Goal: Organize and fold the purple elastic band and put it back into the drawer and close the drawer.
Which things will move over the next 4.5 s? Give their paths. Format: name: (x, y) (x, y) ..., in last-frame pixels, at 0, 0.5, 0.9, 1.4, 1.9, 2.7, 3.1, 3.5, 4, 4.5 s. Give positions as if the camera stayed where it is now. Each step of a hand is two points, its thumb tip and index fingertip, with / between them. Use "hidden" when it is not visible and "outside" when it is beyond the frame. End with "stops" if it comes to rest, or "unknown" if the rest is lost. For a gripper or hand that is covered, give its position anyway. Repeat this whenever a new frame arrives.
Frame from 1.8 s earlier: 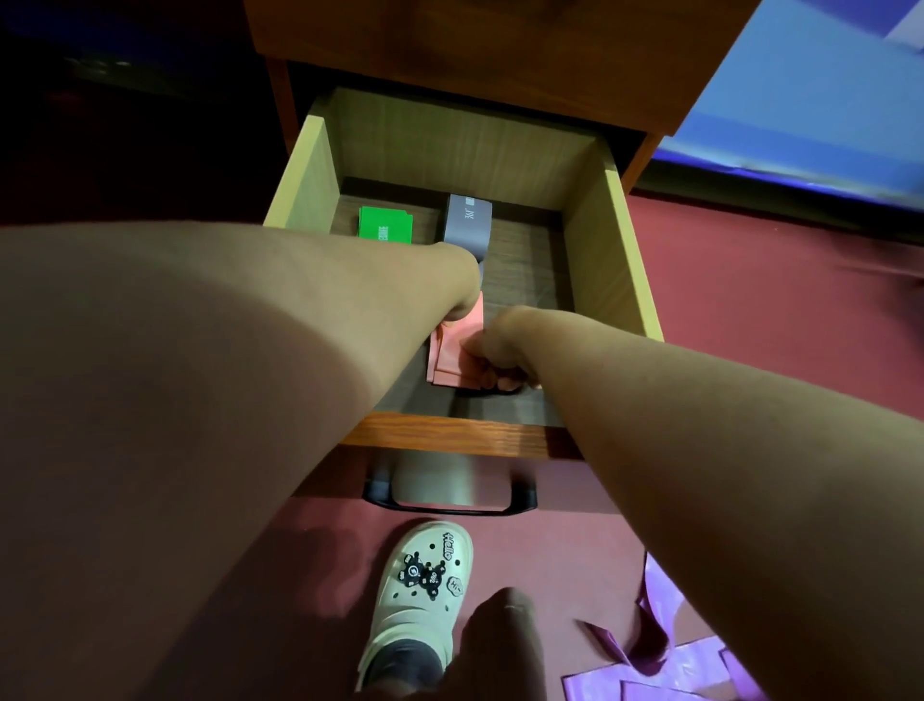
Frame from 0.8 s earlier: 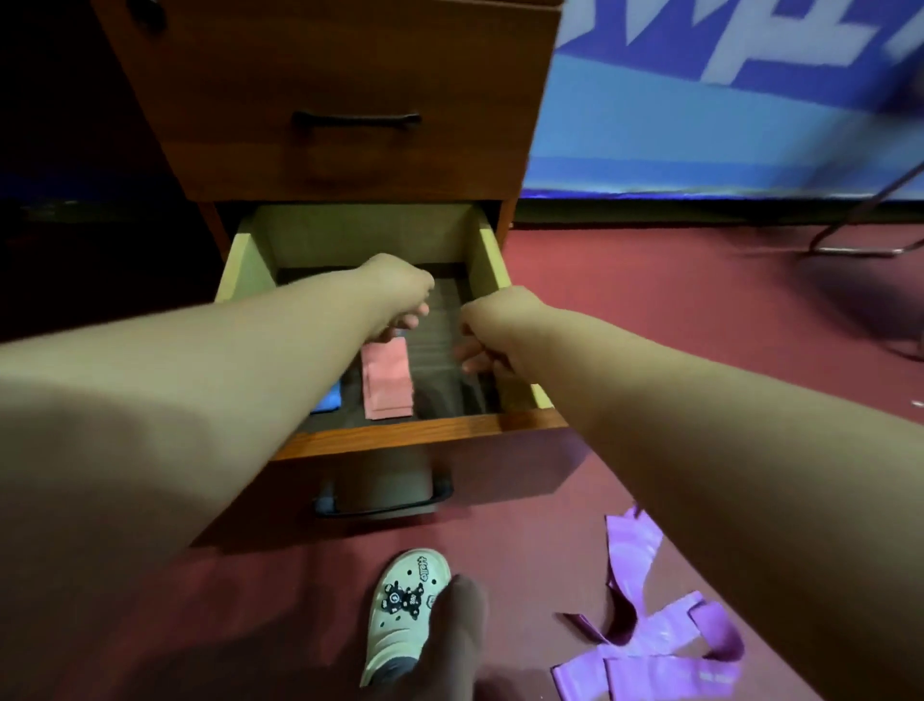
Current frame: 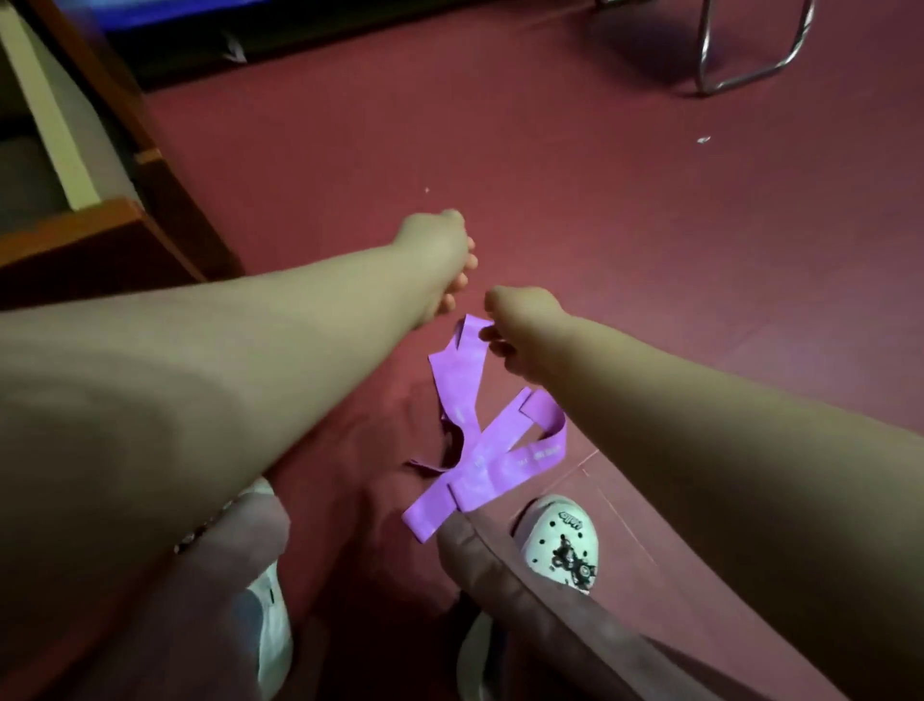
purple elastic band: (459, 422) (459, 422) (440, 411) (387, 435) (371, 463) (372, 455) (368, 454) (349, 457) (364, 473) (356, 456)
purple elastic band: (471, 351) (471, 351) (471, 351) (471, 351) (471, 351) (471, 351) (464, 357) (421, 415) (404, 429) (405, 428)
left hand: (452, 227)/(473, 245) (415, 404)/(425, 413) (412, 413)/(422, 427) (401, 393)/(410, 407) (347, 375)/(385, 390) (363, 386)/(395, 388) (365, 380)/(395, 391) (359, 376)/(386, 396) (368, 370)/(402, 401) (365, 370)/(389, 391)
right hand: (497, 310)/(491, 323) (446, 421)/(466, 423) (448, 426)/(449, 418) (389, 453)/(369, 431) (410, 442)/(410, 439) (468, 414)/(467, 401) (446, 403)/(451, 412) (422, 410)/(416, 409) (397, 404)/(374, 400) (437, 384)/(426, 365)

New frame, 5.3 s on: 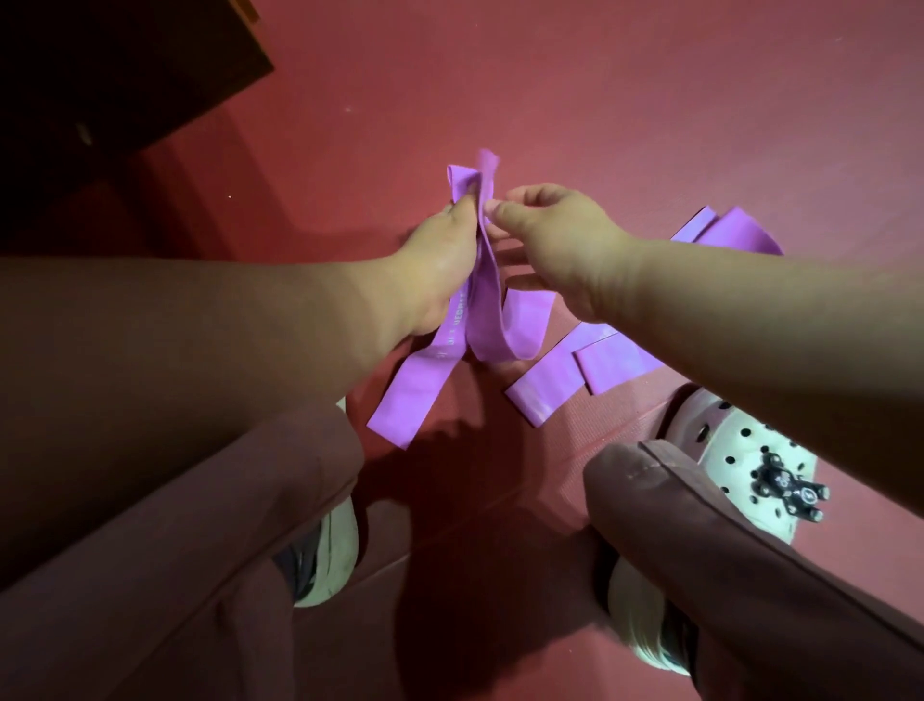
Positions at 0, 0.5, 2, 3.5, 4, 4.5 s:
purple elastic band: (449, 325) (436, 341) (441, 369) (437, 360) stops
purple elastic band: (488, 289) (486, 276) (460, 280) (489, 298) (485, 316) (481, 333)
purple elastic band: (630, 356) (630, 356) (630, 356) (564, 285) (525, 265) (520, 276)
left hand: (493, 182)/(512, 224) (497, 192)/(512, 219) (425, 153)/(468, 174) (506, 195)/(522, 215) unknown
right hand: (486, 208)/(490, 212) (480, 201)/(483, 230) (488, 342)/(496, 348) (571, 216)/(531, 219) (522, 232)/(491, 202) (507, 242)/(480, 229)

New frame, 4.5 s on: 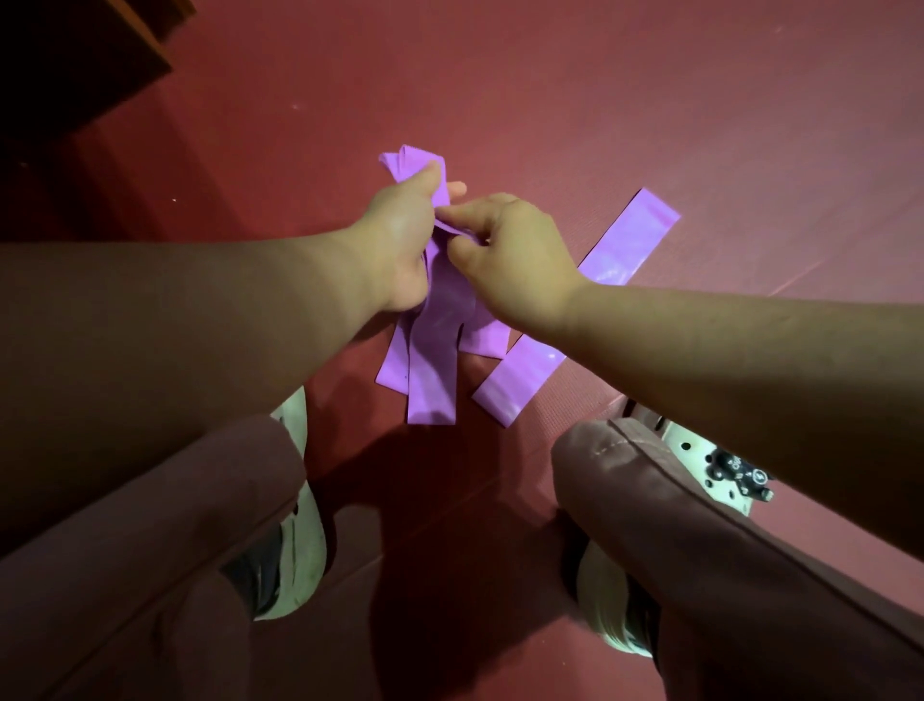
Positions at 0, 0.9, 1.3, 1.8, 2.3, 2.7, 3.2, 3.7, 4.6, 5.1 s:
purple elastic band: (465, 275) (427, 292) (423, 293) (432, 293) (435, 302) (434, 300) (420, 278) (437, 348) (438, 365) (440, 368)
purple elastic band: (592, 282) (592, 282) (592, 282) (592, 282) (567, 315) (567, 318) (508, 338) (469, 272) (482, 287) (484, 290)
left hand: (438, 164)/(467, 198) (374, 158)/(415, 170) (391, 163)/(430, 184) (418, 174)/(450, 199) (422, 181)/(455, 208) (424, 179)/(457, 207) (394, 155)/(433, 182) (448, 180)/(481, 204) (451, 144)/(531, 217) (491, 161)/(532, 214)
right hand: (456, 239)/(431, 227) (454, 319)/(448, 329) (473, 310)/(470, 327) (593, 250)/(637, 198) (637, 214)/(654, 214) (615, 212)/(632, 217) (453, 280)/(463, 287) (444, 206)/(434, 201) (474, 191)/(478, 193) (482, 185)/(481, 178)

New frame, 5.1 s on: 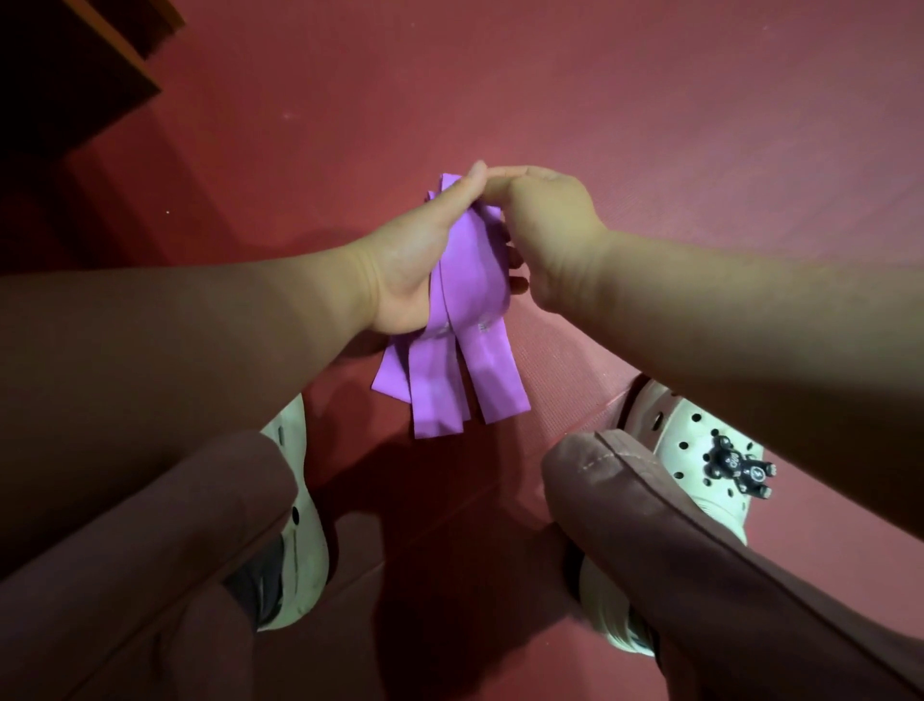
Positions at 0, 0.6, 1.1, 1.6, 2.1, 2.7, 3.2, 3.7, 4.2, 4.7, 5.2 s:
purple elastic band: (476, 301) (453, 287) (435, 290) (449, 169) hidden hidden hidden hidden hidden hidden hidden
left hand: (482, 169)/(525, 219) (391, 164)/(433, 199) (399, 154)/(445, 194) (444, 12)/(463, 104) unknown
right hand: (474, 193)/(473, 185) (478, 307)/(481, 323) (462, 326)/(465, 336) (479, 292)/(464, 276) unknown

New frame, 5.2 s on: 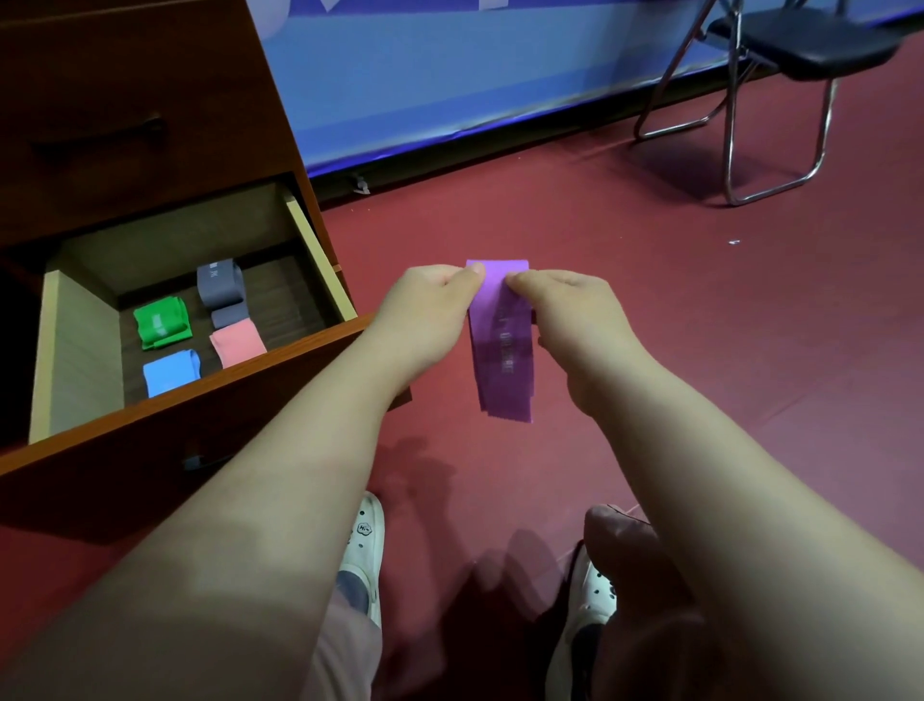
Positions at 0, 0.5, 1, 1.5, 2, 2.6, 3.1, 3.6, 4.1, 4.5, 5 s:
purple elastic band: (501, 335) (500, 317) (502, 311) (505, 305) (483, 314) (484, 316) (483, 309) (499, 307) (521, 301) (515, 305) (498, 310)
left hand: (483, 260)/(466, 313) (492, 268)/(476, 300) (491, 255)/(493, 286) (488, 237)/(476, 283) (457, 223)/(474, 253) (456, 224)/(476, 251) (445, 230)/(468, 250) (475, 234)/(472, 244) (505, 277)/(498, 248) (499, 278)/(495, 245) (480, 268)/(485, 256)
right hand: (512, 286)/(506, 305) (518, 274)/(506, 282) (517, 263)/(501, 273) (503, 247)/(492, 260) (480, 275)/(471, 298) (490, 275)/(474, 288) (484, 279)/(474, 315) (508, 263)/(493, 294) (524, 248)/(508, 286) (516, 262)/(500, 294) (506, 282)/(502, 246)

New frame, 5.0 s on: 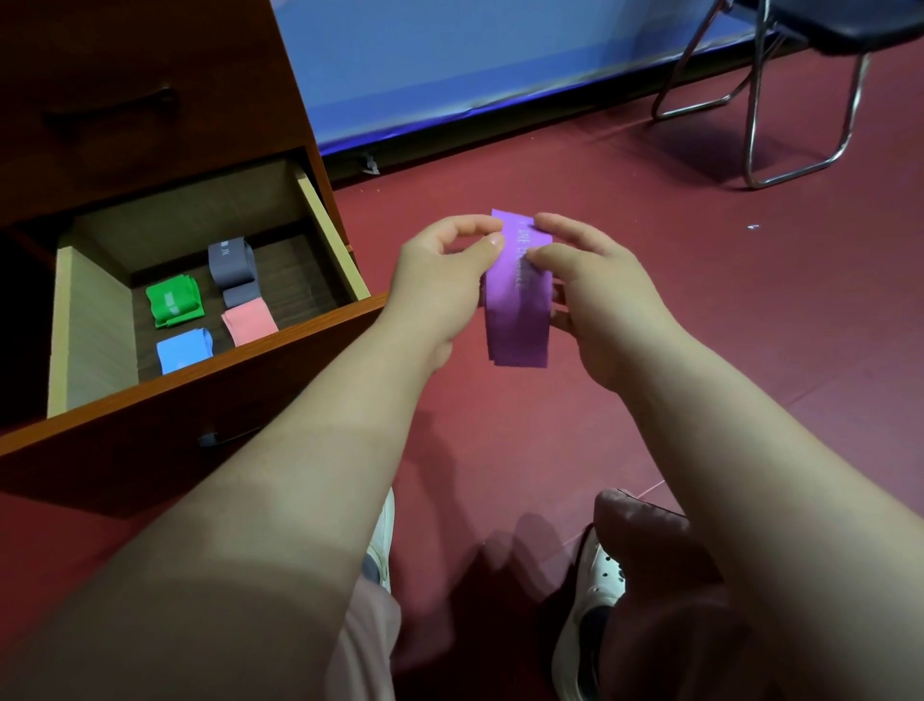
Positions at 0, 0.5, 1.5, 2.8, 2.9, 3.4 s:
left hand: (500, 246)/(506, 232) (505, 270)/(510, 233) (509, 289)/(512, 255) (510, 240)/(496, 224) (515, 241)/(503, 227) (507, 247)/(504, 239)
right hand: (527, 260)/(524, 222) (523, 303)/(535, 237) (521, 275)/(519, 264) (510, 246)/(489, 267) (520, 241)/(492, 267) (542, 233)/(494, 268)

